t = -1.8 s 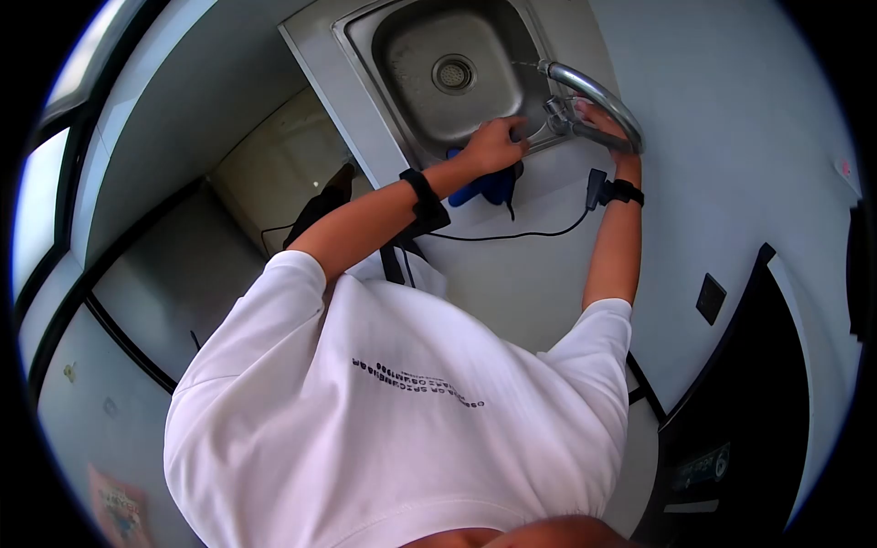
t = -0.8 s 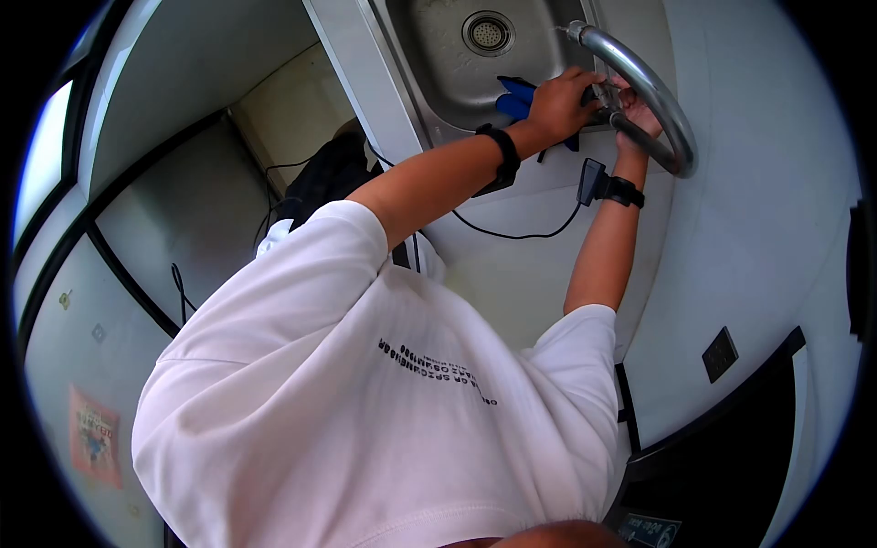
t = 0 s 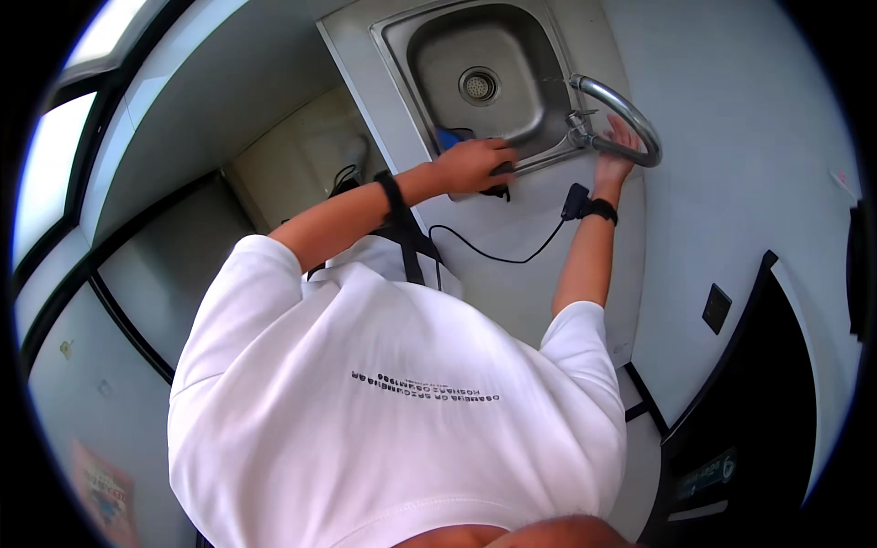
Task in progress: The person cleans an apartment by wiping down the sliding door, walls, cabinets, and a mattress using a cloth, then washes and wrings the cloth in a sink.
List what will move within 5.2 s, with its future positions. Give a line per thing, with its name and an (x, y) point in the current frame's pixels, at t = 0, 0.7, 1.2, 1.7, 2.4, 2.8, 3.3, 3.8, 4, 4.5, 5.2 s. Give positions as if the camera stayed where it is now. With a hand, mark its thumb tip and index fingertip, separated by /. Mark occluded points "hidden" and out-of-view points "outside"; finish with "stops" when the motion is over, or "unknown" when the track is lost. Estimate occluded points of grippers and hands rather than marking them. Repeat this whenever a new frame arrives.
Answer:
dark gray and blue cloth: (474, 162) (364, 92) (385, 117) (471, 223) (502, 254) stops
left hand: (505, 175)/(510, 159) (357, 111)/(376, 91) (398, 177)/(419, 174) (436, 210)/(457, 215) (565, 35)/(573, 37) (603, 104)/(607, 108) (615, 120)/(617, 127) stops
right hand: (633, 128)/(616, 114) (400, 159)/(410, 145) (403, 179)/(417, 139) (510, 272)/(521, 268) (578, 168)/(592, 176) (603, 118)/(626, 142) (599, 121)/(617, 152) stops

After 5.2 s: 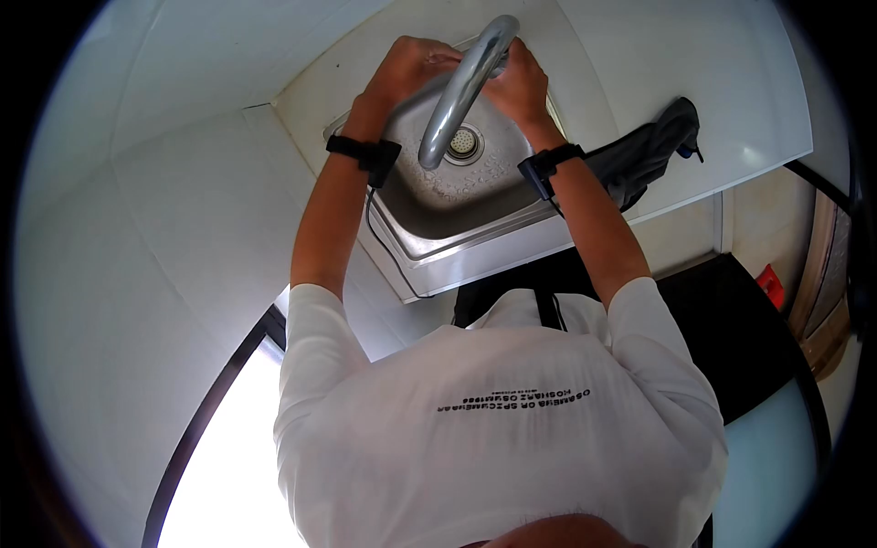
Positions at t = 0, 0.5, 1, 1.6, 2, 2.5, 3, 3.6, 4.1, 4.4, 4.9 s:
dark gray and blue cloth: (644, 153) (644, 153) (636, 160) (619, 199) (645, 185) (566, 221) (615, 202) (530, 231) (563, 206) (570, 209) (495, 230)
left hand: (455, 65)/(462, 54) (442, 72)/(450, 62) (430, 232)/(460, 225) (597, 241)/(610, 207) (620, 236)/(627, 215) (563, 259)/(551, 246) (599, 236)/(592, 223) (504, 260)/(500, 268) (549, 234)/(541, 256) (548, 237)/(535, 256) (465, 249)/(453, 241)
right hand: (462, 70)/(502, 31) (479, 75)/(504, 38) (612, 175)/(637, 157) (616, 215)/(625, 189) (649, 201)/(657, 181) (591, 247)/(595, 236) (631, 208)/(639, 204) (534, 262)/(536, 250) (578, 216)/(587, 192) (577, 224)/(580, 211) (519, 273)/(505, 252)

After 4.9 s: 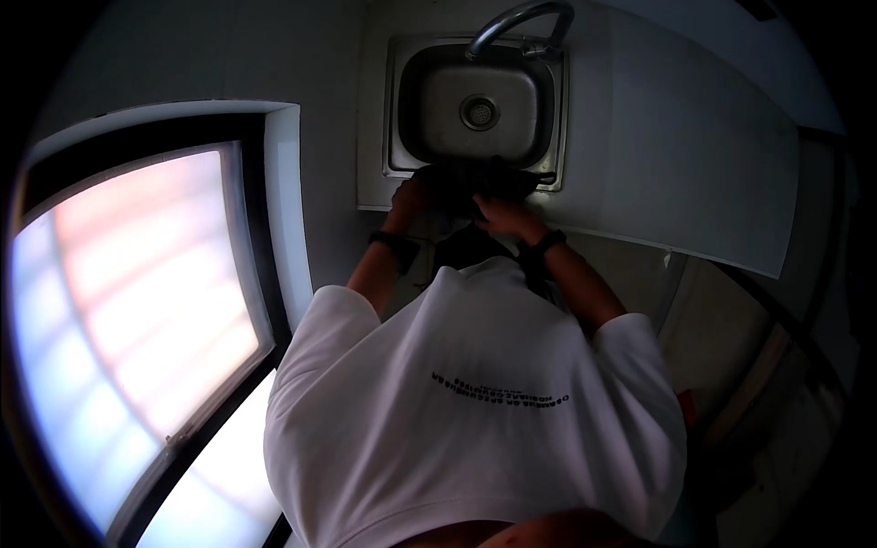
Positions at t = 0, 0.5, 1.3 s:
dark gray and blue cloth: (473, 184) (572, 195) (563, 197)
left hand: (438, 189)/(431, 181) (535, 225)/(563, 209) (538, 234)/(560, 209)
right hand: (478, 219)/(476, 196) (571, 208)/(581, 207) (575, 238)/(578, 225)

